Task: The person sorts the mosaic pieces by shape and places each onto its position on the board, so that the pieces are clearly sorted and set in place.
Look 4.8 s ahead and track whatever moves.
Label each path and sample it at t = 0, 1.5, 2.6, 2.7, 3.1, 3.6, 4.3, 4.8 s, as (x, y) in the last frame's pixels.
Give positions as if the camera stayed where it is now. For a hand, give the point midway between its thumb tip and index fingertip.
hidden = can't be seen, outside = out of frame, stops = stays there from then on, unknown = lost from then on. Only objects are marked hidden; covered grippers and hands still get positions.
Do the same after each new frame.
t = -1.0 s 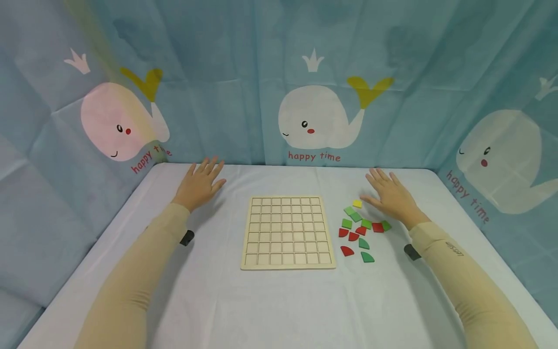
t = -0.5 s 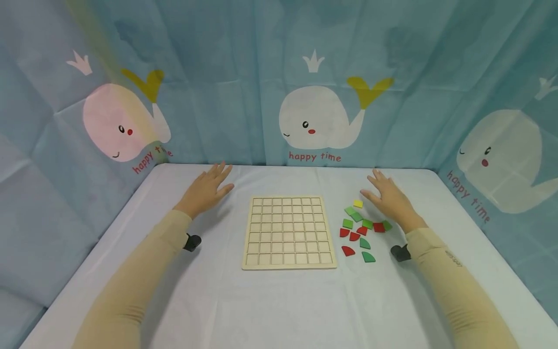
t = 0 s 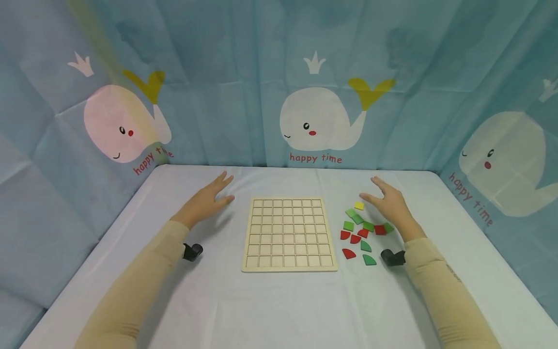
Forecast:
yellow square tile: (359, 206) (359, 206) (358, 206) (358, 206) (357, 207) (352, 204) (340, 204) (316, 210)
left hand: (227, 187) (237, 213) (243, 225) stops
right hand: (363, 186) (366, 202) (358, 208) (358, 209) (359, 207) (354, 201) (340, 202) (315, 208)

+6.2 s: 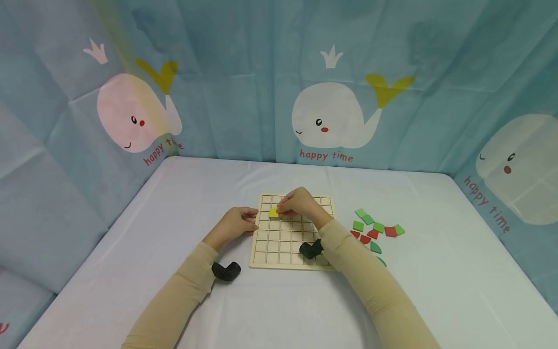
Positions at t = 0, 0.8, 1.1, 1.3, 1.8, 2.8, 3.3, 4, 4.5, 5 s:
right hand: (271, 211) (262, 213) (261, 213) (262, 214) (267, 208) (314, 197) (333, 195) (355, 200) (360, 204) (357, 209)

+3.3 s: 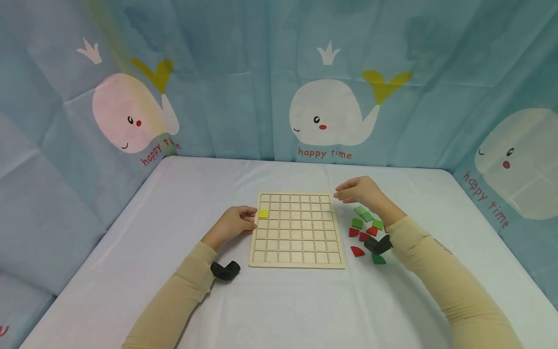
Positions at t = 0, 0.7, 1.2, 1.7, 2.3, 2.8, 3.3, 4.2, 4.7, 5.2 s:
light green square tile: (360, 210) (360, 210) (360, 210) (360, 210) (359, 210) (357, 209) (342, 205) (313, 209) (297, 207) (286, 207)
right hand: (331, 193) (354, 198) (359, 201) (356, 207) (357, 210) (357, 208) (340, 204) (311, 207) (295, 206) (283, 206)

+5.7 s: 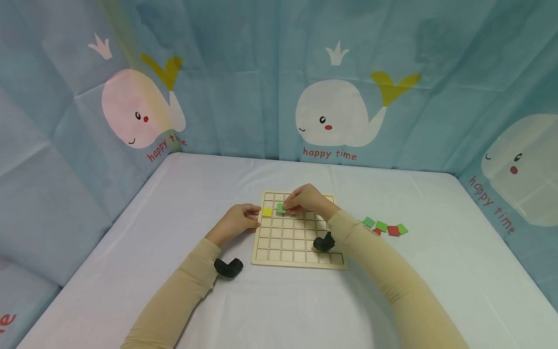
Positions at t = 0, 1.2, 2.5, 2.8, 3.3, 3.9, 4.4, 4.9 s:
right hand: (278, 207) (274, 212) (318, 202) (330, 205) (347, 209) (363, 208) (363, 218) (365, 225)

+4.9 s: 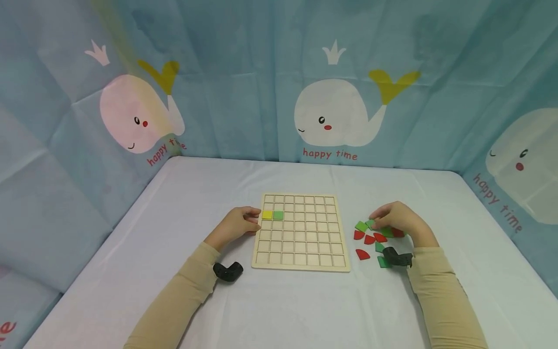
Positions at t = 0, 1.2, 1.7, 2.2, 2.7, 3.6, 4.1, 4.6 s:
green square tile: (371, 224) (372, 223) (360, 216) (342, 218) (320, 214) (293, 212) (290, 213) (289, 215)
right hand: (367, 226) (371, 222) (359, 216) (341, 217) (317, 212) (290, 211) (287, 213) (286, 215)

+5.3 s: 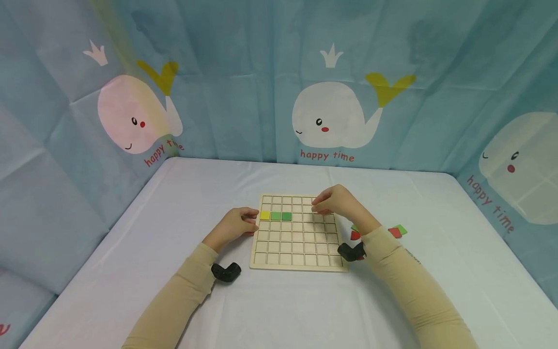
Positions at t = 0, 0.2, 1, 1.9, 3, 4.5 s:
lime green square tile: (356, 228) (356, 228) (356, 228) (357, 226) (338, 219) (303, 212)
right hand: (308, 208) (319, 210) (346, 217) (353, 228) (336, 217) (301, 211)

